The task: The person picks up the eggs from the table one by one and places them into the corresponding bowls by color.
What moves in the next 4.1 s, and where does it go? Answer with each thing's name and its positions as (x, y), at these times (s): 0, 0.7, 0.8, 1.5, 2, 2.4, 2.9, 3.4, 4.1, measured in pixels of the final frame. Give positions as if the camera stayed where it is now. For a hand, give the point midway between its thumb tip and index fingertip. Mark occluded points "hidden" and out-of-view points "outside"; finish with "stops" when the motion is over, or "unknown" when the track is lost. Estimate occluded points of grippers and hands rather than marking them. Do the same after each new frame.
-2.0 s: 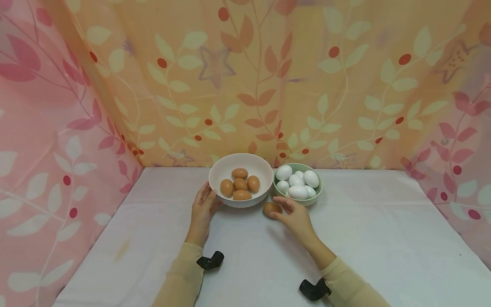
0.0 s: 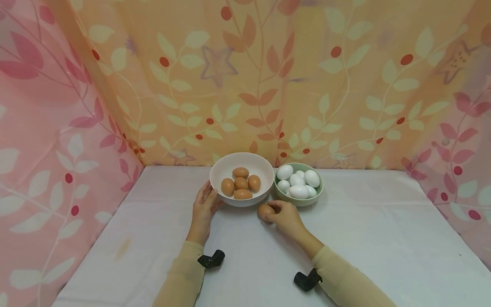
brown egg: (266, 212) (256, 196) (253, 193) (242, 179) (237, 176) (235, 176) (235, 176) (233, 176) (228, 178)
right hand: (264, 211) (253, 196) (252, 193) (238, 177) (234, 175) (232, 175) (232, 174) (231, 173) (227, 177)

